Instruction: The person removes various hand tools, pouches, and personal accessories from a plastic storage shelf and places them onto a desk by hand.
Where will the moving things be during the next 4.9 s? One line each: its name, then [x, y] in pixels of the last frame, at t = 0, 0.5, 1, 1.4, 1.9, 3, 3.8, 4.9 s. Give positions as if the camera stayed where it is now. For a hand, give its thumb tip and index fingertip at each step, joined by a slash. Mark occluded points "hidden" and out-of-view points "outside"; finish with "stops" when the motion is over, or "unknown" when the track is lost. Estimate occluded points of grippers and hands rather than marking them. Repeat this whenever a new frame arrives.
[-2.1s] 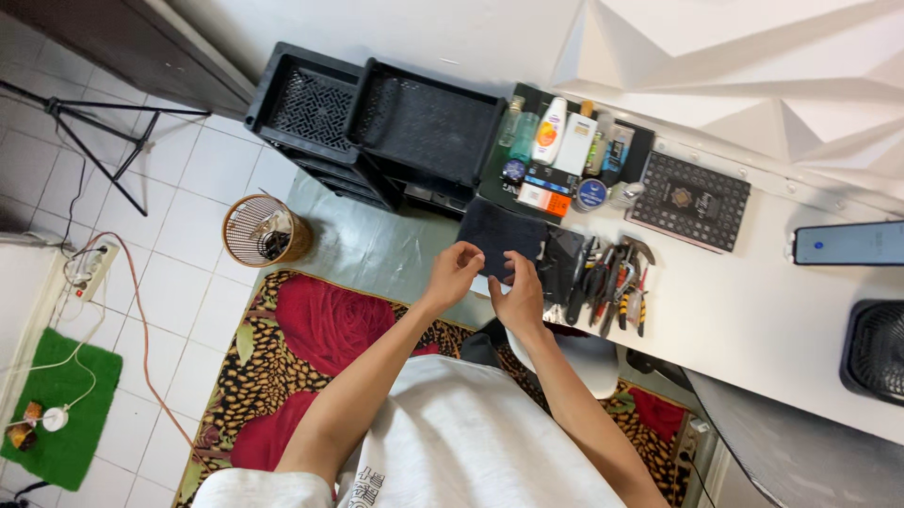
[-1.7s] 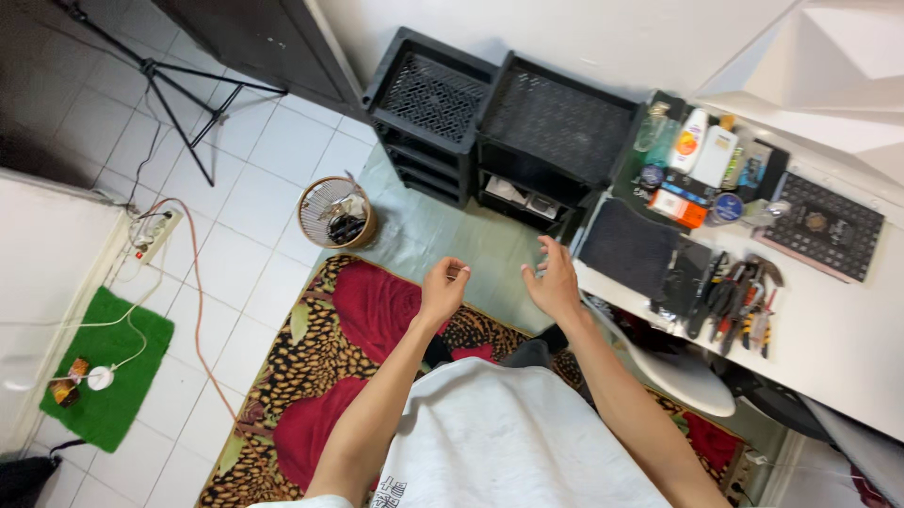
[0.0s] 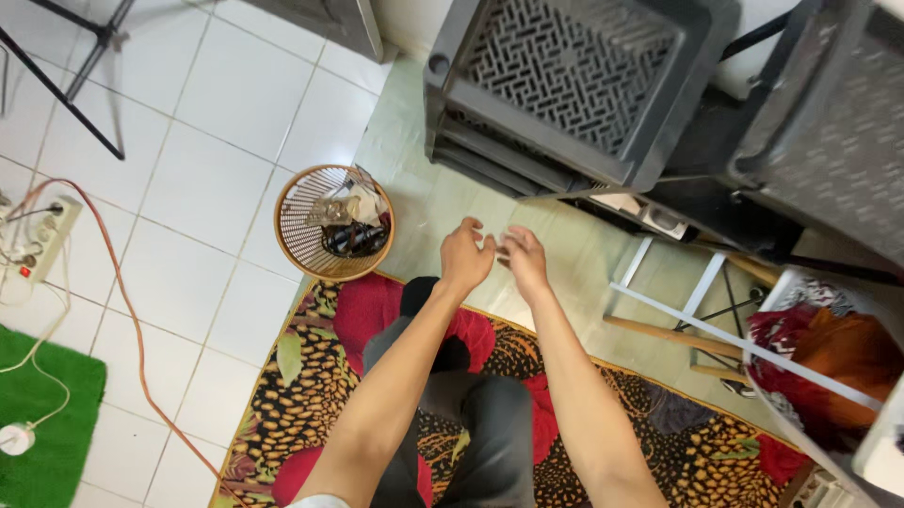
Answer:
black leather zip pouch: hidden hidden [511, 157] [503, 155] [509, 167] [497, 191] [498, 241] outside
left hand: [489, 238]/[478, 227] [509, 183]/[494, 167] [496, 164]/[480, 154] [479, 150]/[450, 144] [479, 152]/[451, 143] [467, 188]/[445, 152] [459, 241]/[454, 214] outside
right hand: [505, 239]/[508, 228] [551, 155]/[546, 156] [570, 147]/[566, 144] [552, 160]/[553, 157] [547, 190]/[551, 183] [523, 227]/[535, 216] [542, 272]/[551, 246] outside

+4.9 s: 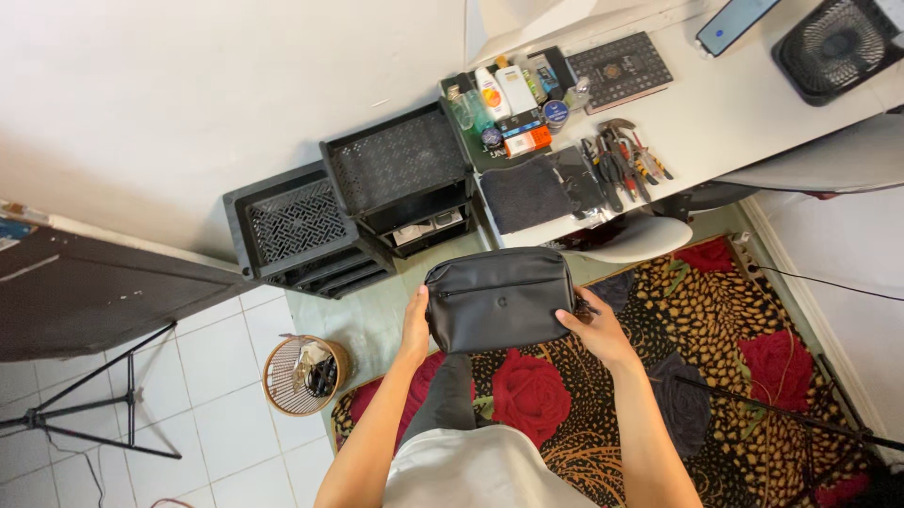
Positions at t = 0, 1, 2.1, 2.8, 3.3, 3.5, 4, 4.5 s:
black leather zip pouch: [499, 299] [613, 206] [583, 63] [583, 62] [578, 41] stops
left hand: [422, 287]/[438, 280] [589, 188]/[573, 173] [596, 29]/[577, 3] [594, 37]/[567, 10] [615, 73]/[586, 69] [577, 113]/[550, 111] [494, 272]/[473, 274] [420, 362]/[407, 368]
right hand: [558, 313]/[565, 286] [691, 193]/[702, 180] [655, 25]/[665, 12] [648, 38]/[672, 7] [612, 93]/[618, 75] [590, 118]/[588, 97] [504, 224]/[495, 209] [425, 314]/[418, 299]

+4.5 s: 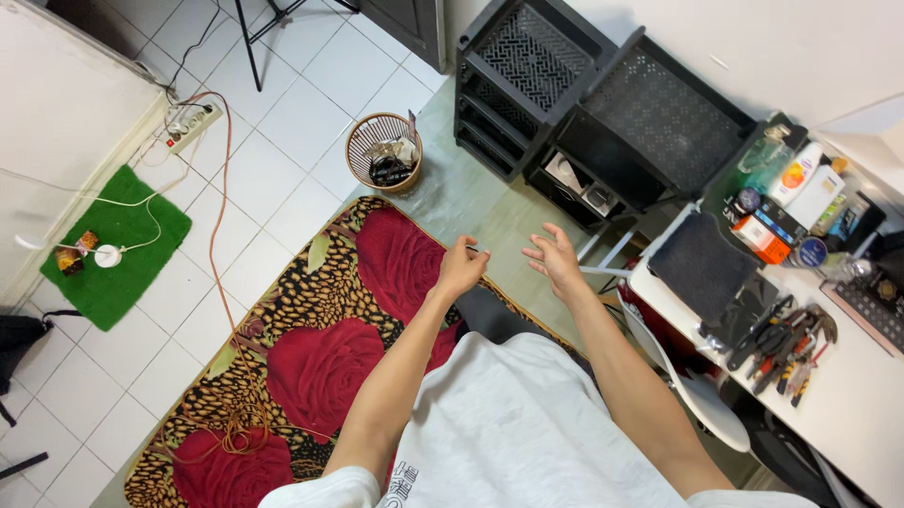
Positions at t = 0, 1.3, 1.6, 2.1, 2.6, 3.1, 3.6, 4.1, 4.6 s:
small black wallet: hidden hidden hidden hidden [501, 163] [482, 170] [475, 237] [498, 279] [607, 301]
left hand: [487, 253]/[474, 243] [470, 173]/[465, 165] [487, 166]/[482, 154] [502, 160]/[495, 145] [497, 145]/[493, 146] [487, 158]/[477, 154] [484, 223]/[475, 217] [508, 259]/[505, 262] [610, 286]/[614, 281]
right hand: [536, 238]/[543, 225] [482, 182]/[489, 182] [497, 171]/[510, 165] [514, 161]/[522, 170] [510, 163]/[510, 165] [478, 188]/[483, 186] [485, 245]/[488, 244] [507, 304]/[514, 296] [608, 331]/[608, 326]

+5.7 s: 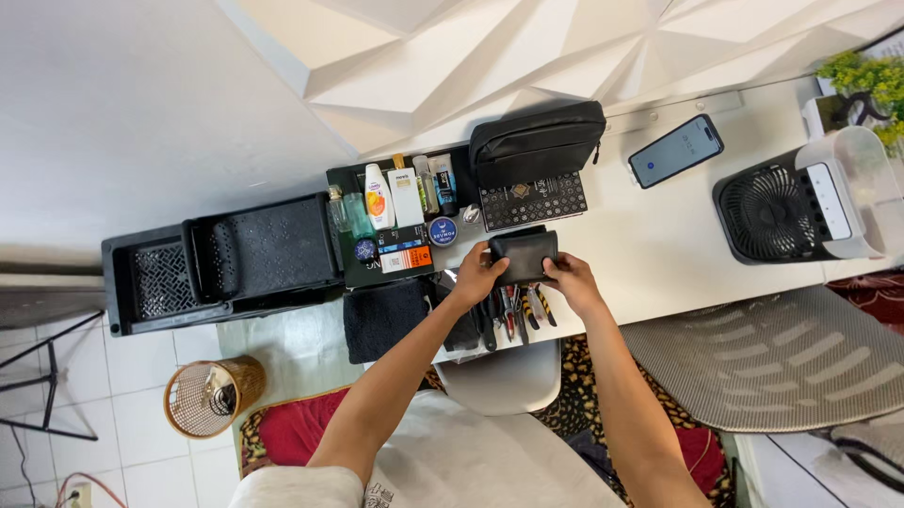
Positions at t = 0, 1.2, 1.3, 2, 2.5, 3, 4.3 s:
small black wallet: [524, 257] [517, 205] [517, 205] [520, 205] [520, 205] [520, 205] hidden
left hand: [507, 261]/[496, 245] [522, 242]/[492, 228] [520, 247]/[494, 234] [434, 307]/[424, 297] [293, 424]/[287, 416] [247, 445]/[245, 442] [302, 358]/[299, 352]
right hand: [544, 261]/[541, 259] [542, 207]/[545, 210] [545, 209]/[550, 211] [447, 303]/[464, 276] [318, 407]/[332, 365] [264, 425]/[268, 385] [322, 354]/[336, 335]

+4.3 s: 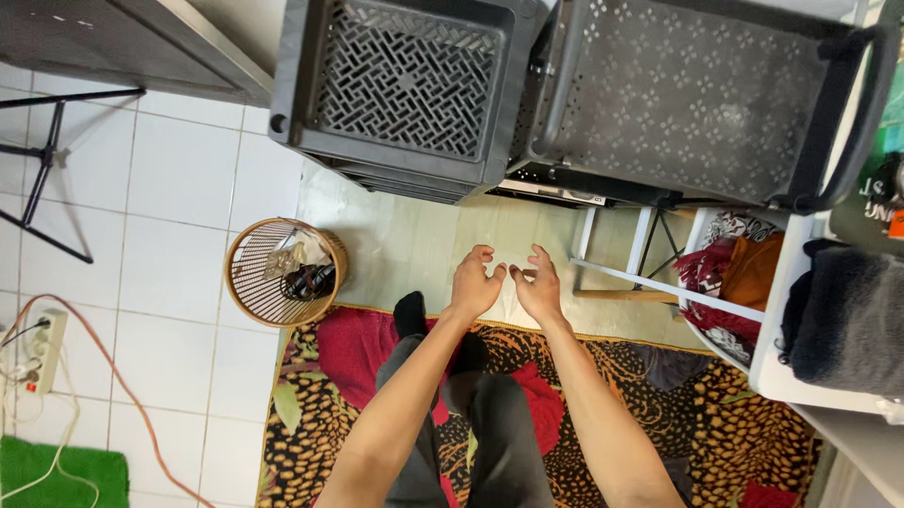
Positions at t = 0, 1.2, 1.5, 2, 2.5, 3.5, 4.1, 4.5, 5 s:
dark glass phone screen protector: hidden hidden [545, 218] [514, 233] [508, 235] [556, 323] [625, 486] outside outside
small round white container: hidden hidden hidden [556, 194] [536, 179] [590, 317] [681, 465] outside outside
left hand: [503, 266]/[490, 251] [526, 215]/[516, 201] [530, 212]/[524, 200] [506, 215]/[505, 218] [496, 219]/[499, 219] [533, 303]/[525, 306] [555, 399]/[556, 397] [670, 424]/[654, 425] [822, 425]/[799, 425]
right hand: [513, 267]/[537, 246] [571, 185]/[571, 179] [552, 218]/[552, 210] [550, 194]/[553, 180] [529, 190]/[545, 162] [581, 315]/[587, 305] [657, 465]/[667, 426] outside/[806, 493] outside

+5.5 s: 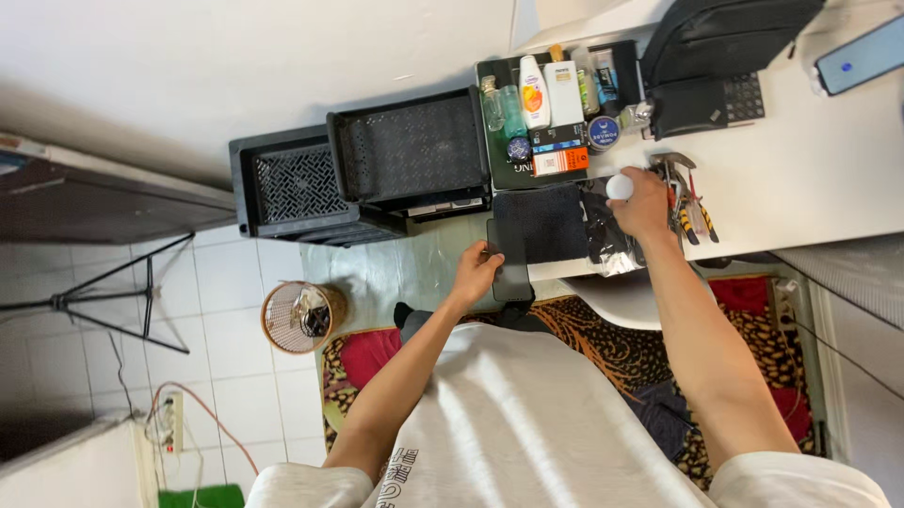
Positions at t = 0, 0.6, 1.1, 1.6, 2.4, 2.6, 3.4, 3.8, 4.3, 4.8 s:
dark glass phone screen protector: [508, 260] [518, 244] [541, 222] [630, 194] [634, 177] [638, 172] [647, 185] [647, 185] [647, 185] hidden
small round white container: [619, 186] [612, 170] [604, 167] [604, 167] [604, 167] [604, 167] [604, 167] [604, 167] [604, 167] hidden
left hand: [499, 255]/[497, 255] [512, 239]/[512, 238] [536, 219]/[538, 220] [573, 218]/[575, 213] [558, 230]/[560, 227] [545, 234]/[547, 232] [437, 256]/[442, 252] [397, 289]/[402, 286] [394, 300]/[397, 295] [424, 265]/[423, 262]
right hand: [607, 201]/[623, 172] [608, 182]/[616, 158] [600, 190]/[591, 192] [651, 207]/[655, 198] [651, 185]/[660, 172] [644, 190]/[658, 173] [471, 260]/[479, 226] [409, 302]/[422, 269] [425, 306]/[435, 280] [450, 258]/[458, 238]

